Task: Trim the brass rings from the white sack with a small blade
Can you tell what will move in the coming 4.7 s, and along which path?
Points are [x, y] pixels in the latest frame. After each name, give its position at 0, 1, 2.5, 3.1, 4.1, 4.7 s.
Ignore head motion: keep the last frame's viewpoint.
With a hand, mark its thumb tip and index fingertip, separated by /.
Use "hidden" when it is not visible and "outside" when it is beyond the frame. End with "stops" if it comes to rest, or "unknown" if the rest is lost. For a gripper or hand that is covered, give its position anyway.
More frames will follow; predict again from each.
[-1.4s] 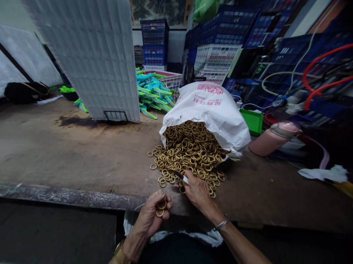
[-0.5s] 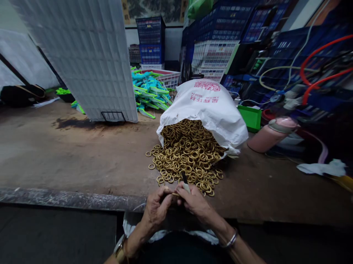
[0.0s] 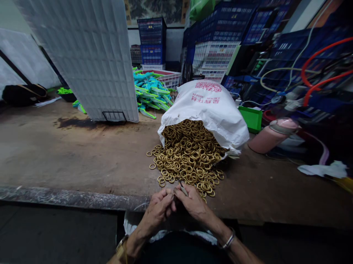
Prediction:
small blade with white handle: [184, 190] [176, 196] [185, 185] [185, 182] [182, 185] [182, 184]
left hand: [174, 193]/[174, 205] [171, 192]/[170, 201] [172, 193]/[174, 191] [174, 198]/[179, 196] [172, 189]/[174, 199] [172, 188]/[172, 199]
right hand: [175, 188]/[178, 196] [183, 202]/[175, 195] [179, 188]/[181, 192] [176, 188]/[181, 193] [175, 184]/[176, 197] [174, 183]/[177, 192]

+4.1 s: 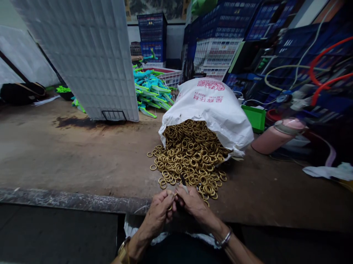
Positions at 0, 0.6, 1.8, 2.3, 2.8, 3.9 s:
small blade with white handle: [184, 187] [184, 187] [182, 201] [186, 194] [181, 186] [195, 178]
brass ring: [175, 195] [175, 193] [174, 201] [176, 211] hidden hidden
left hand: [174, 192]/[176, 202] [174, 191]/[174, 203] [175, 201]/[173, 210] [172, 206]/[170, 215] [161, 196]/[165, 201] [175, 183]/[175, 179]
right hand: [176, 186]/[178, 200] [176, 185]/[179, 195] [187, 207]/[178, 206] [194, 202]/[186, 197] [188, 189]/[185, 186] [186, 178]/[191, 185]

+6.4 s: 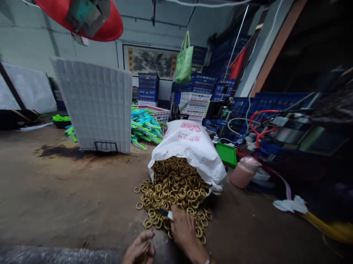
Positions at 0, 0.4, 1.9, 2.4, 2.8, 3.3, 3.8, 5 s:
small blade with white handle: [168, 214] [169, 214] [176, 222] [166, 238] [167, 227] [148, 218] [160, 213] [164, 225]
handful of brass rings: [146, 253] [150, 251] hidden hidden hidden outside hidden hidden
brass ring: hidden hidden [167, 231] [158, 234] [162, 246] [143, 245] hidden hidden
brass ring: hidden hidden hidden hidden hidden hidden [155, 219] [155, 232]
left hand: [150, 243]/[152, 235] [156, 232]/[154, 237] [167, 231]/[167, 242] [162, 230]/[160, 241] [160, 246]/[157, 257] [143, 240]/[147, 236] [144, 225]/[144, 225] [154, 232]/[153, 244]
right hand: [177, 218]/[172, 209] [176, 218]/[172, 217] [167, 225]/[169, 238] [173, 247]/[164, 242] [175, 233]/[168, 229] [156, 222]/[153, 217] [158, 214]/[156, 218] [157, 222]/[158, 234]

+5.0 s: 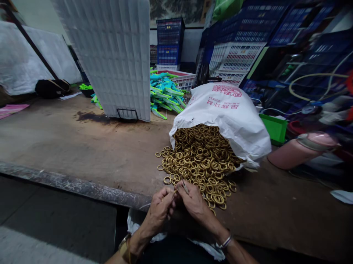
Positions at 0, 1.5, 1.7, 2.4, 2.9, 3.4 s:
small blade with white handle: [185, 188] [167, 181] [167, 181] [179, 182] [182, 183] [178, 192]
left hand: [174, 191]/[174, 199] [154, 192]/[158, 193] [156, 191]/[155, 194] [168, 182]/[169, 187] [172, 187]/[172, 192] [169, 187]/[169, 193]
right hand: [178, 184]/[178, 193] [174, 186]/[170, 180] [173, 186]/[170, 181] [173, 181]/[175, 187] [175, 181]/[177, 189] [181, 198]/[173, 196]

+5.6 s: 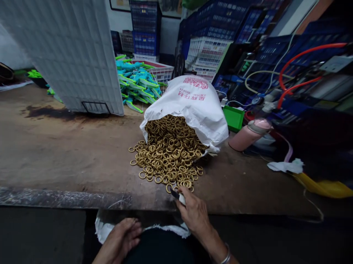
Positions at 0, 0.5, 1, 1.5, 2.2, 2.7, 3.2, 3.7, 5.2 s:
small blade with white handle: [179, 197] [175, 191] [192, 184] [181, 186] [175, 187] [166, 197] [192, 187] [181, 195] [166, 196]
brass ring: hidden hidden [179, 197] [167, 194] [162, 198] [159, 196] [159, 201] [152, 197] hidden
brass ring: [169, 188] [169, 188] [169, 188] [169, 188] [169, 188] [169, 188] [169, 188] hidden [159, 195]
right hand: [179, 199]/[177, 193] [182, 193]/[176, 192] [182, 184]/[184, 191] [170, 188]/[173, 195] [167, 188]/[167, 195] [172, 203]/[165, 198] [192, 189]/[187, 187] [182, 197]/[181, 195] [172, 203]/[164, 197]

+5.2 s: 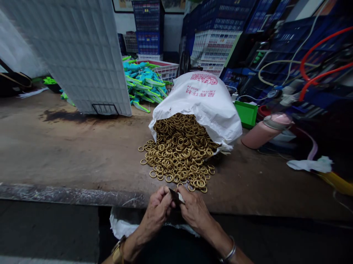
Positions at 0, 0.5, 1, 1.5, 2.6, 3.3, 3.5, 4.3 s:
small blade with white handle: [178, 196] [190, 187] [181, 187] [182, 188] [184, 185] [173, 198] [175, 188] [174, 181]
brass ring: [171, 194] [167, 198] [158, 204] hidden hidden hidden hidden hidden
brass ring: [180, 186] [180, 186] [176, 192] [173, 199] [172, 194] [165, 199] [165, 202] [151, 200]
left hand: [172, 192]/[172, 201] [166, 197]/[169, 207] [159, 188]/[160, 198] [171, 195]/[176, 193] [171, 193]/[171, 201] [166, 197]/[165, 206] [162, 201]/[163, 210] [156, 187]/[157, 190]
right hand: [184, 203]/[175, 197] [192, 191]/[186, 188] [183, 191]/[183, 186] [172, 197]/[175, 199] [175, 187]/[174, 194] [183, 204]/[174, 196] [182, 194]/[175, 189] [173, 184]/[170, 186]

